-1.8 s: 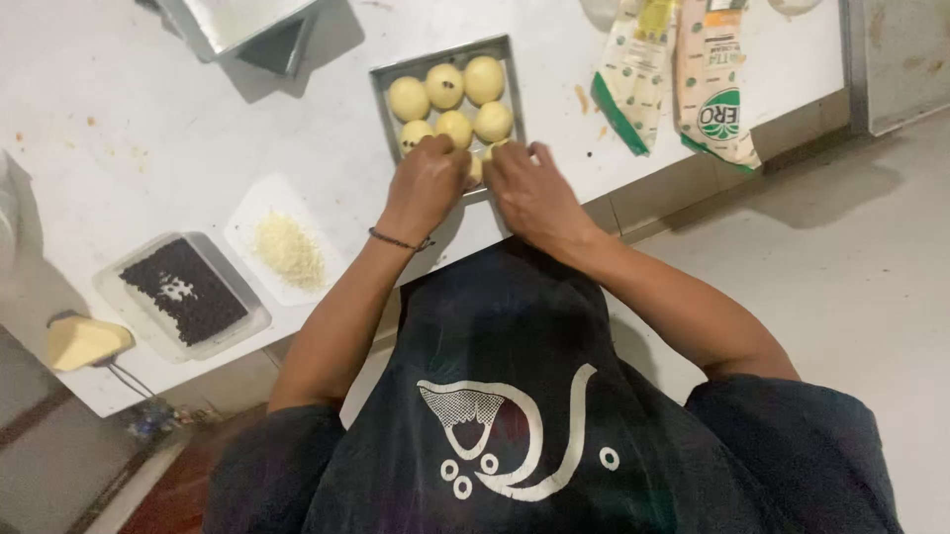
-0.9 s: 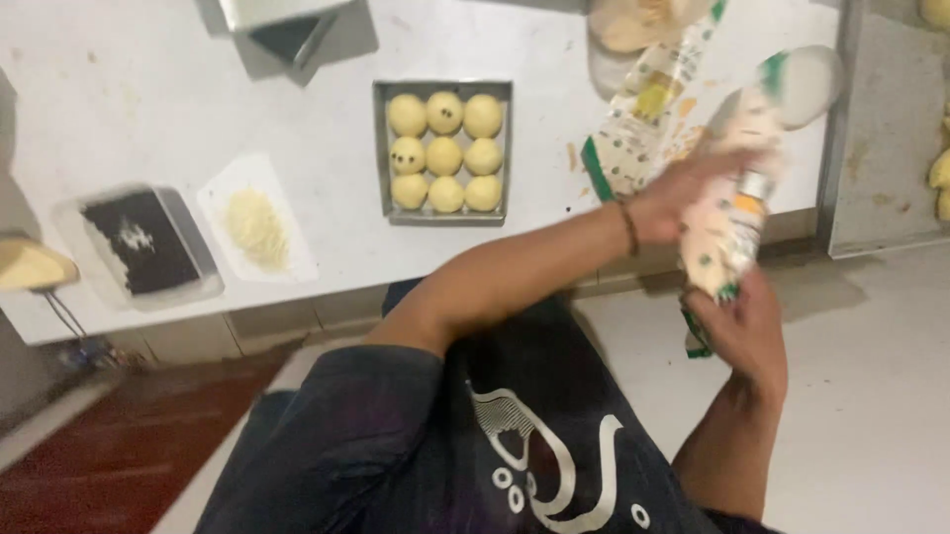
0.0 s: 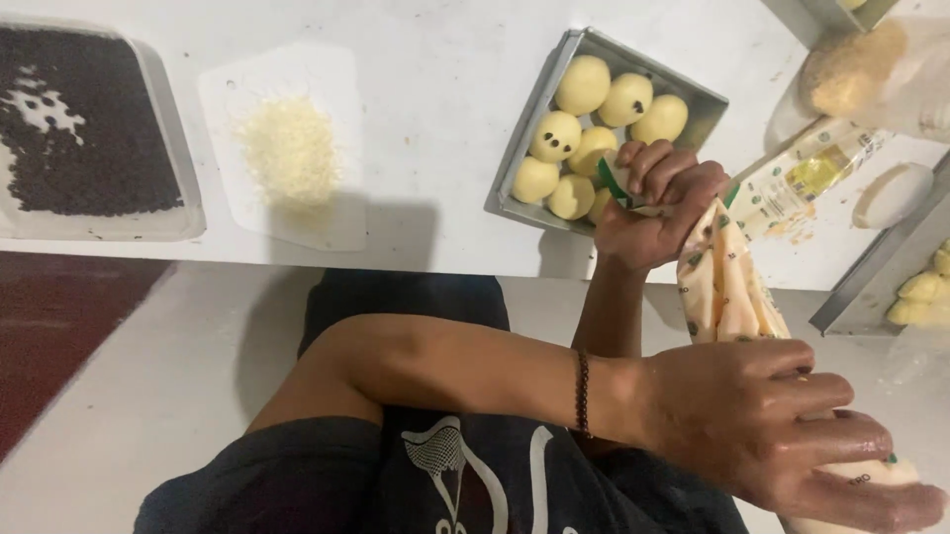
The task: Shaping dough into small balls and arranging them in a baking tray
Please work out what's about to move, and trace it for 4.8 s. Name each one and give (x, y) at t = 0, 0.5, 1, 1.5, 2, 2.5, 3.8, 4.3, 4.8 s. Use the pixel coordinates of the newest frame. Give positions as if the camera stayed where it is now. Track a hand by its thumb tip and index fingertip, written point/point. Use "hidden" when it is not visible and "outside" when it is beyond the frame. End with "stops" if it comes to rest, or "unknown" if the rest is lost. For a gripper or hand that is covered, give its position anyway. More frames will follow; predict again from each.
orange filling piping bag: (730, 297) (720, 280) (726, 286) (718, 279) (709, 282) (738, 298) (757, 349) (721, 292) (719, 298)
left hand: (893, 470)/(939, 485) (881, 457)/(921, 461) (888, 442)/(924, 469) (859, 408)/(907, 451) (853, 435)/(878, 450) (881, 475)/(917, 488) (836, 533)/(848, 521) (847, 451)/(862, 455) (798, 414)/(821, 450)
right hand: (715, 183)/(668, 201) (686, 163)/(656, 188) (691, 169)/(662, 196) (674, 164)/(652, 190) (669, 168)/(644, 195) (694, 188)/(679, 200) (741, 230)/(715, 241) (673, 164)/(656, 197) (671, 186)/(650, 213)

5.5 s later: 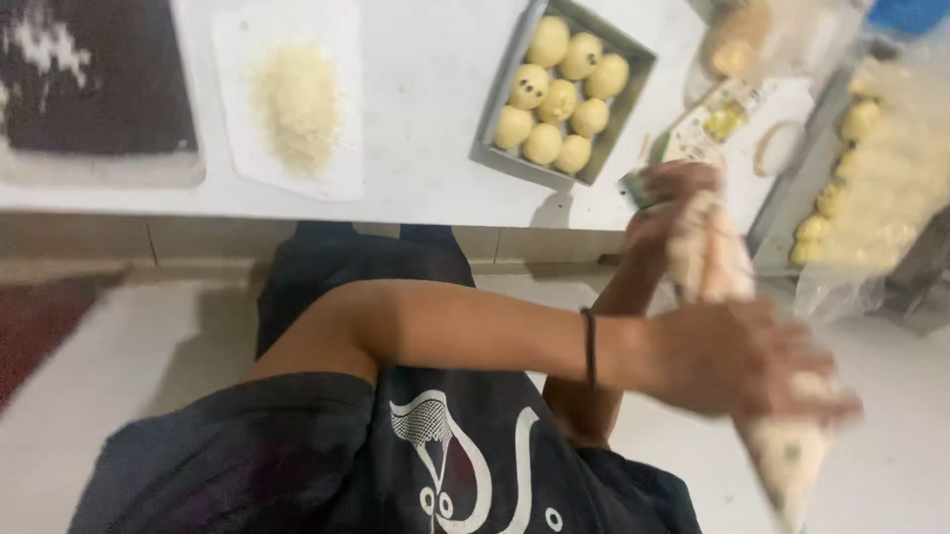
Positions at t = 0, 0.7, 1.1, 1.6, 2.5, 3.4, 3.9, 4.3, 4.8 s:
orange filling piping bag: (718, 282) (840, 160) (790, 170) stops
pale yellow filling piping bag: (715, 122) (715, 122) (753, 102) (669, 215) (659, 330) (748, 269) (891, 316) (820, 245) (809, 229)
left hand: (784, 399)/(851, 411) (822, 165)/(838, 93) (696, 153)/(695, 127) (604, 213)/(609, 198) (479, 260)/(467, 263) (689, 163)/(719, 150) outside outside (875, 223)/(938, 261)
right hand: (697, 218)/(682, 220) (696, 234)/(682, 236) (713, 247)/(700, 240) (757, 163)/(727, 142) (768, 352)/(781, 325) (745, 326)/(732, 333) (657, 323)/(671, 317) (672, 268)/(683, 263) (690, 249)/(696, 244)

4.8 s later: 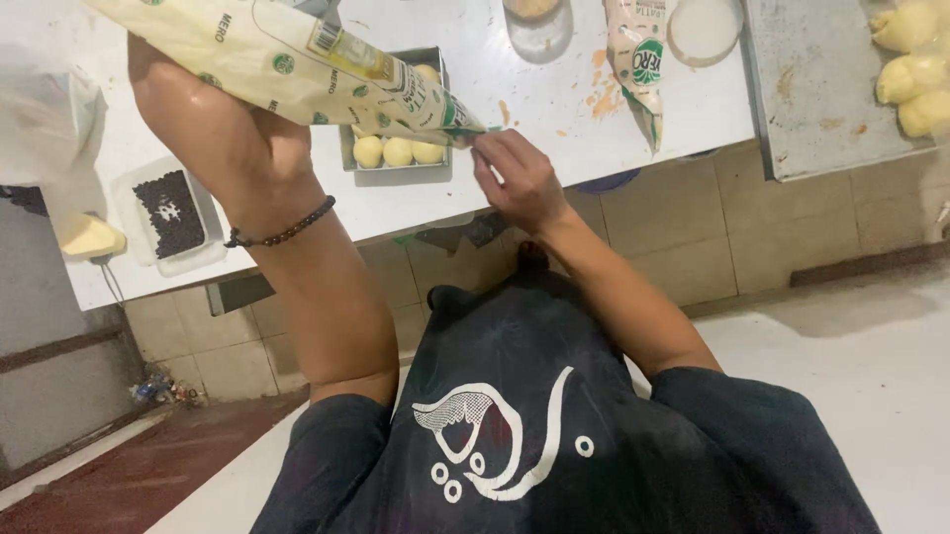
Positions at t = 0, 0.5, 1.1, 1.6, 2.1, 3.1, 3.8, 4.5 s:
pale yellow filling piping bag: (297, 62) (337, 57) (422, 72) (360, 187) (135, 134) (354, 154) (320, 125) (239, 193)
left hand: (227, 30)/(210, 20) outside/(252, 18) (324, 33)/(326, 30) (216, 139)/(257, 128) (107, 127)/(131, 111) unknown
right hand: (477, 153)/(470, 145) (476, 141)/(481, 141) (505, 161)/(503, 159) (517, 237)/(527, 238) (391, 229)/(392, 207) (431, 310)/(439, 287) (423, 280)/(440, 275) (359, 253)/(387, 264)

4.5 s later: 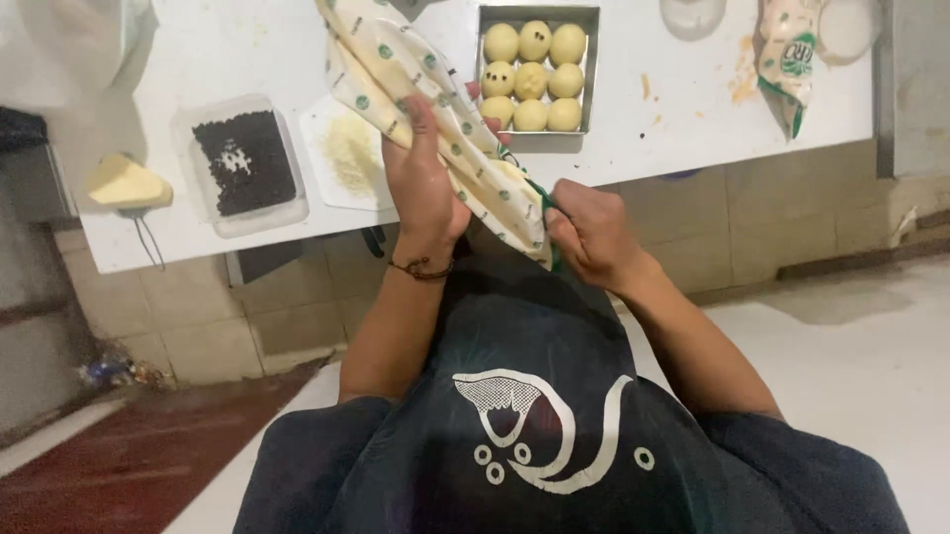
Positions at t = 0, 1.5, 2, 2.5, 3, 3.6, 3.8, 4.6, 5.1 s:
pale yellow filling piping bag: (438, 126) (481, 111) (559, 85) (674, 144) (682, 63) (700, 32) (700, 32) (687, 96) (689, 94)
round translucent jar lid: (846, 27) (846, 27) (846, 27) (846, 27) (846, 27) (855, 46) (878, 14) (727, 133) (722, 117)
left hand: (415, 97)/(438, 73) (416, 82)/(428, 46) (528, 55)/(535, 39) (685, 70)/(673, 69) outside (823, 31)/(823, 19) (837, 24)/(832, 20) (691, 147)/(685, 128) (690, 135)/(683, 105)
right hand: (552, 208)/(572, 223) (631, 177)/(607, 199) (666, 198)/(639, 217) (659, 236)/(660, 233) (705, 144)/(717, 125) (657, 197)/(669, 180) (657, 189)/(673, 164) (670, 173)/(660, 192) (671, 173)/(648, 196)

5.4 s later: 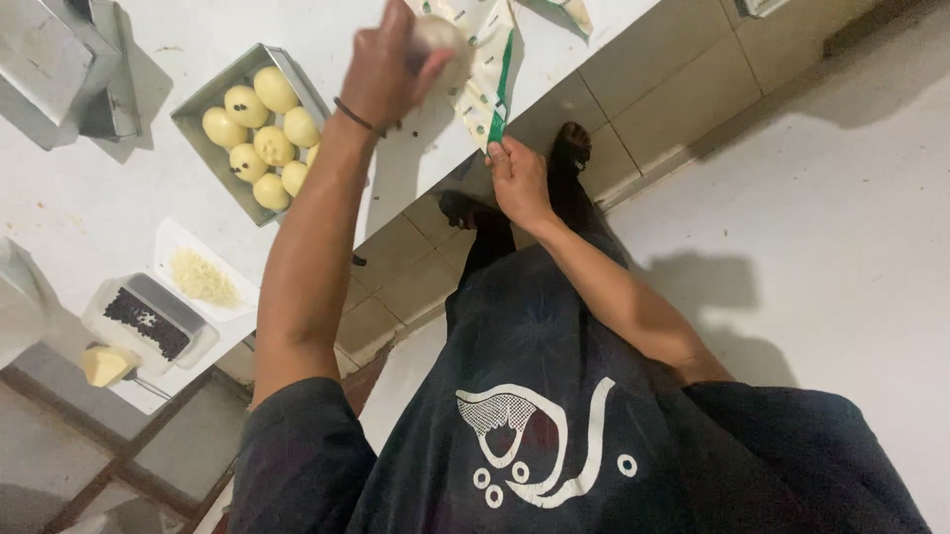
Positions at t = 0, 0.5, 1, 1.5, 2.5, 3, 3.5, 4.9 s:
pale yellow filling piping bag: (478, 52) (460, 17) (461, 36) outside outside outside (456, 7) (447, 10)
round translucent jar lid: (438, 52) (463, 108) (470, 90) (477, 69) (428, 2) (487, 108) hidden outside
left hand: (451, 51)/(419, 17) (481, 121)/(446, 96) unknown
right hand: (493, 143)/(499, 170) (485, 142)/(490, 165) (482, 141)/(487, 170) (480, 159)/(493, 102) (500, 143)/(486, 110) (494, 163)/(497, 119) (497, 147)/(496, 120) (488, 149)/(504, 164)

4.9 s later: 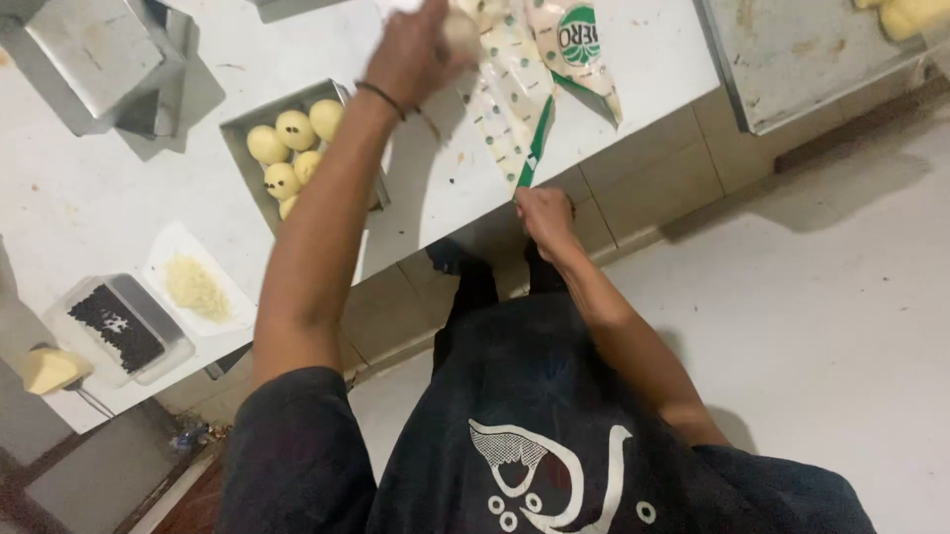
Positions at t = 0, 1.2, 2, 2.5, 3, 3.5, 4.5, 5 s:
pale yellow filling piping bag: (505, 82) (487, 88) (501, 109) (511, 127) (501, 92) (507, 123) (499, 110) (477, 83)
round translucent jar lid: (456, 36) (431, 97) (482, 43) (533, 77) (555, 136) (492, 40) (519, 101) (532, 132)
left hand: (471, 61)/(454, 28) (454, 108)/(419, 85) (499, 69)/(478, 24) (544, 96)/(533, 58) (569, 143)/(555, 114) (501, 78)/(488, 29) (487, 28)/(445, 50) (546, 135)/(536, 112)
right hand: (519, 203)/(534, 219) (517, 237)/(514, 262) (541, 179)/(539, 200) (562, 161)/(555, 183) (568, 177)/(562, 184) (587, 180)/(576, 184) (585, 155)/(577, 173) (547, 201)/(563, 168)

